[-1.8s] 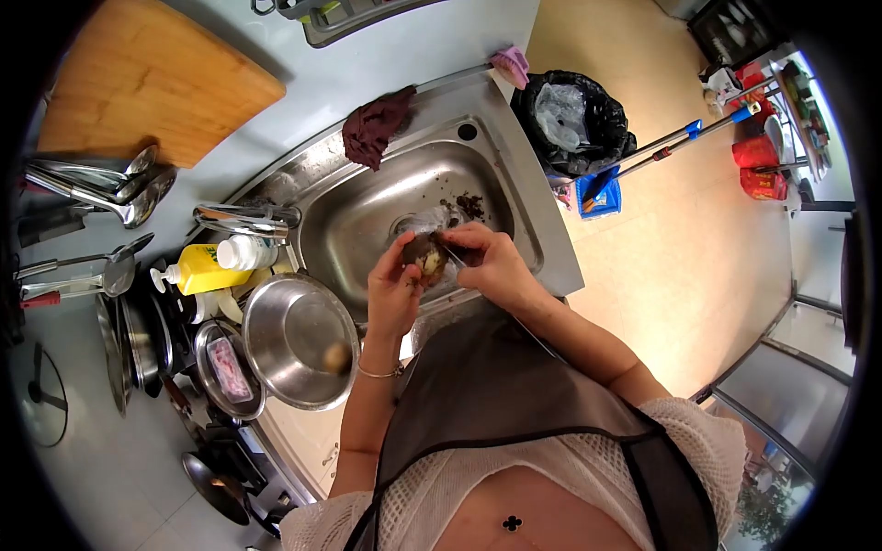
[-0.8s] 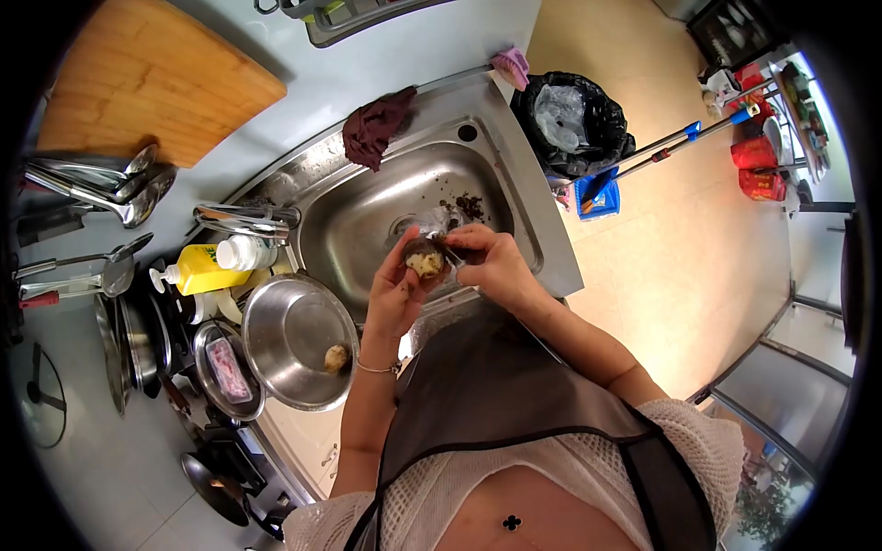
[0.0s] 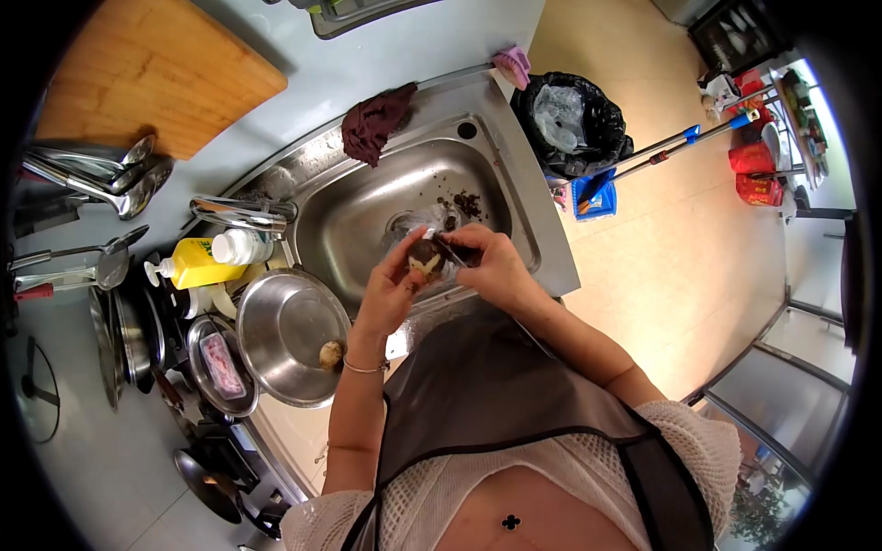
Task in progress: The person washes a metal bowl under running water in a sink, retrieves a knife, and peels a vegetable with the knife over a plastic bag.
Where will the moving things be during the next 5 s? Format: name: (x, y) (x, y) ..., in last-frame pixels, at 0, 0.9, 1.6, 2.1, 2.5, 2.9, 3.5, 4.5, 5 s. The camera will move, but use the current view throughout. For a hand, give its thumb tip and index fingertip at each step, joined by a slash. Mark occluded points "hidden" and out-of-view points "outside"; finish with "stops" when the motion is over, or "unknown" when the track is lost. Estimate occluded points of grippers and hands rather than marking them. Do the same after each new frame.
small metal knife: (448, 251) (455, 251) (452, 252) (451, 254) (455, 249) (443, 268) (449, 264) (453, 248) (449, 268)
left hand: (425, 271)/(424, 231) (418, 266)/(427, 231) (425, 274)/(426, 230) (417, 278)/(422, 233) (427, 274)/(428, 230) (418, 255)/(430, 227) (415, 259)/(426, 230) (421, 264)/(414, 226) (421, 274)/(427, 235)

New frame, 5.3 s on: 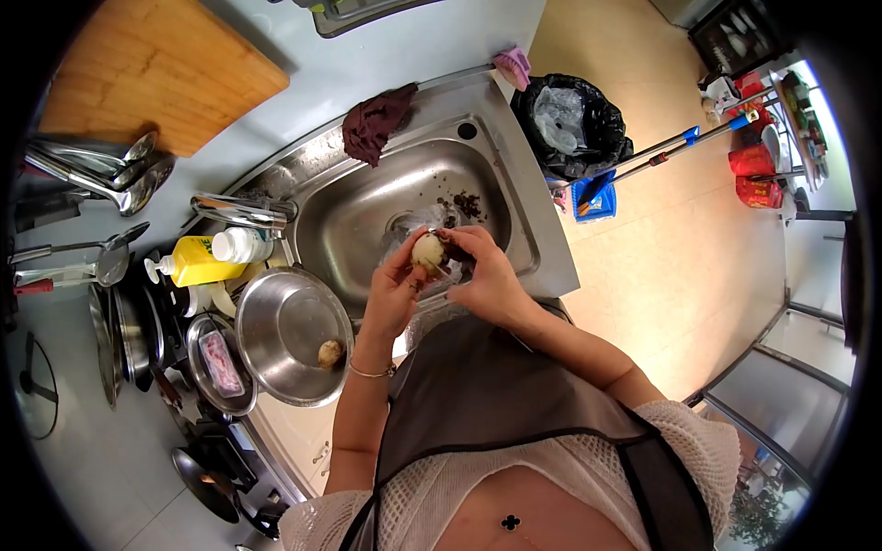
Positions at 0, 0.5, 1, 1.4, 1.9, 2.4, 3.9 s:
small metal knife: (446, 269) (448, 256) (442, 270) (447, 266) (450, 250) (449, 260) (445, 271)

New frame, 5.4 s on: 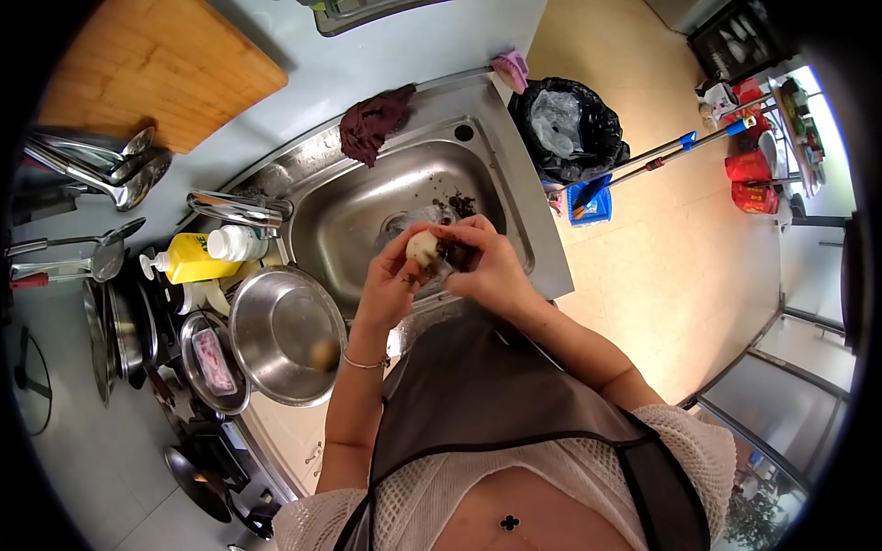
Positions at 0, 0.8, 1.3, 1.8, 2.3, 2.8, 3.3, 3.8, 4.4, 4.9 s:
small metal knife: (446, 263) (453, 260) (449, 254) (456, 250) (447, 255) (453, 250) (453, 257) (455, 254) (459, 250) (444, 264)
left hand: (414, 258)/(423, 225) (416, 259)/(427, 227) (432, 267)/(425, 225) (444, 259)/(417, 235) (410, 251)/(409, 228) (414, 252)/(420, 233) (399, 243)/(420, 233) (407, 252)/(426, 240) (420, 259)/(431, 234) (424, 258)/(413, 220)

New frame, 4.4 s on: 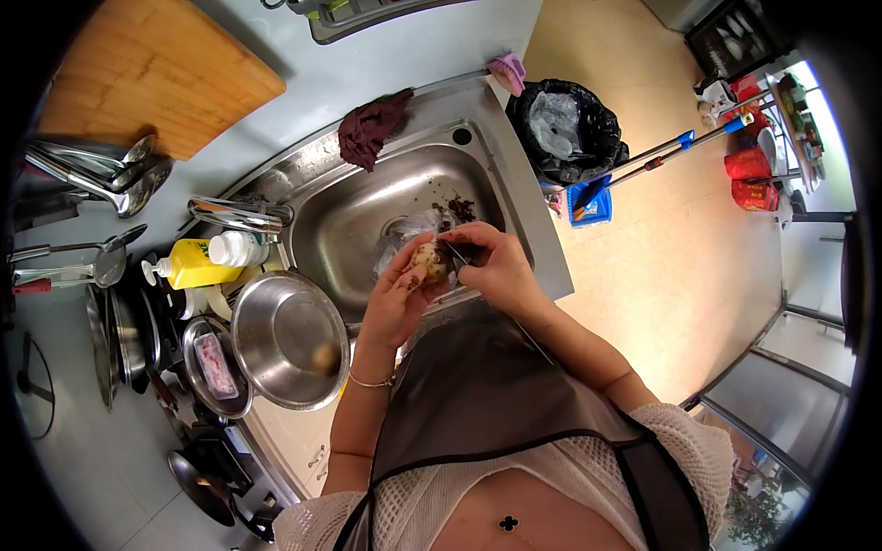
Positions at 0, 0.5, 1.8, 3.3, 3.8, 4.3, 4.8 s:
small round taro: (430, 262) (419, 249) (414, 257) (422, 257) (429, 240) stops
small metal knife: (456, 253) (441, 268) (441, 274) (439, 282) (447, 261) (446, 271) (443, 272)
left hand: (418, 263)/(429, 238) (422, 262)/(411, 225) (411, 275)/(418, 231) (419, 276)/(433, 233) (422, 255)/(428, 221) stops
right hand: (459, 271)/(444, 241) (454, 282)/(441, 244) (454, 293)/(434, 242) (446, 293)/(446, 248) (460, 270)/(450, 222) (459, 278)/(449, 226) (455, 282)/(443, 230)

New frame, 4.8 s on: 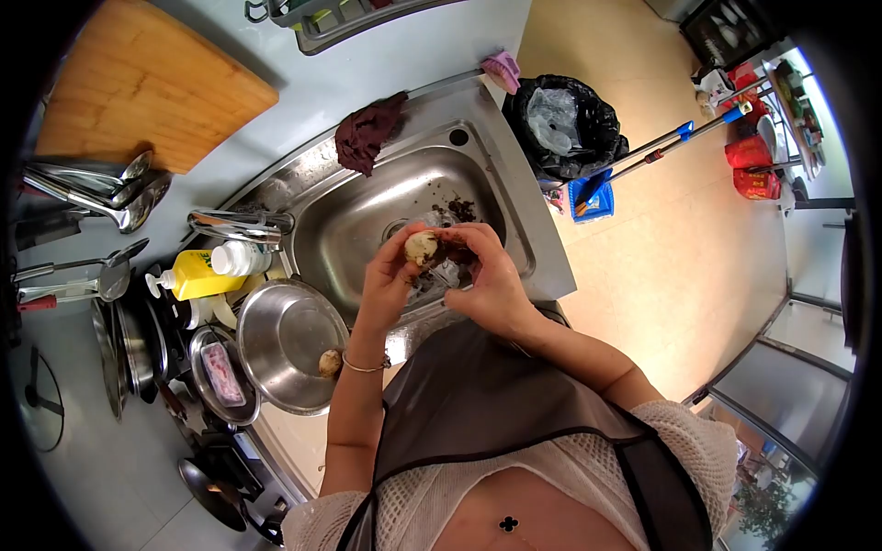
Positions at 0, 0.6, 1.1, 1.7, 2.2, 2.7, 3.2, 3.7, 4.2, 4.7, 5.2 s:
small round taro: (422, 248) (425, 255) (424, 254) (426, 262) (428, 262) (429, 262) (424, 252) (433, 252) (429, 262) (430, 256) (290, 334)
small metal knife: (441, 277) (441, 278) (441, 278) (455, 258) (458, 262) (457, 258) (449, 267) (444, 270) (458, 261) (442, 280) (473, 235)
left hand: (418, 264)/(420, 228) (424, 268)/(420, 231) (417, 266)/(416, 232) (418, 275)/(419, 236) (421, 281)/(421, 237) (431, 280)/(423, 239) (417, 273)/(419, 230) (428, 265)/(427, 231) (428, 280)/(427, 239) (412, 267)/(430, 234) (291, 331)/(278, 318)
right hand: (453, 287)/(439, 235) (452, 286)/(440, 239) (457, 281)/(441, 239) (457, 278)/(442, 240) (459, 280)/(443, 246) (460, 281)/(443, 241) (458, 280)/(439, 234) (454, 278)/(442, 235) (464, 281)/(443, 245) (454, 283)/(442, 247) (476, 244)/(477, 195)

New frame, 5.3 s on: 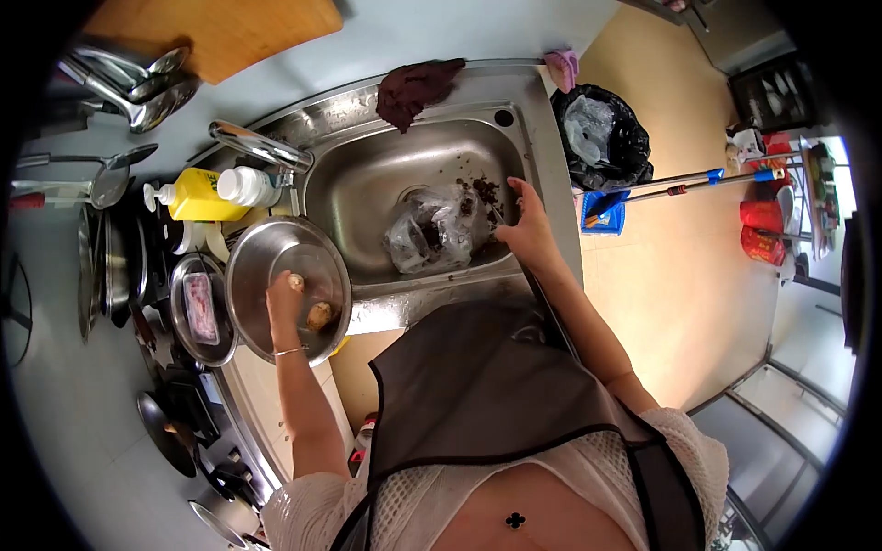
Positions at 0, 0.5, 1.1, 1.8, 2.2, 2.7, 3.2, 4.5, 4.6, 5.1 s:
small round taro: (295, 282) (319, 255) stops
small metal knife: (496, 216) (504, 231) (506, 238) (485, 238) (454, 235) (458, 223) (461, 223) (483, 219) (488, 220) (476, 229)
larger oblong brown taro: hidden hidden hidden (418, 228) (441, 211) (441, 204) (436, 210) (451, 221) (451, 218) (460, 213)
left hand: (296, 280)/(284, 266) (448, 241)/(446, 241) (469, 216)/(466, 207) (401, 224)/(408, 211) (446, 235)/(415, 187) (442, 220)/(426, 182) (434, 228)/(424, 186) (436, 227)/(438, 196) (433, 223)/(440, 196) (442, 223)/(446, 195)
right hand: (504, 227)/(514, 180) (511, 246)/(501, 211) (508, 252)/(499, 221) (484, 259)/(479, 201) (465, 254)/(467, 173) (467, 231)/(471, 183) (468, 233)/(462, 184) (486, 241)/(474, 194) (487, 243)/(472, 198) (482, 242)/(478, 193)

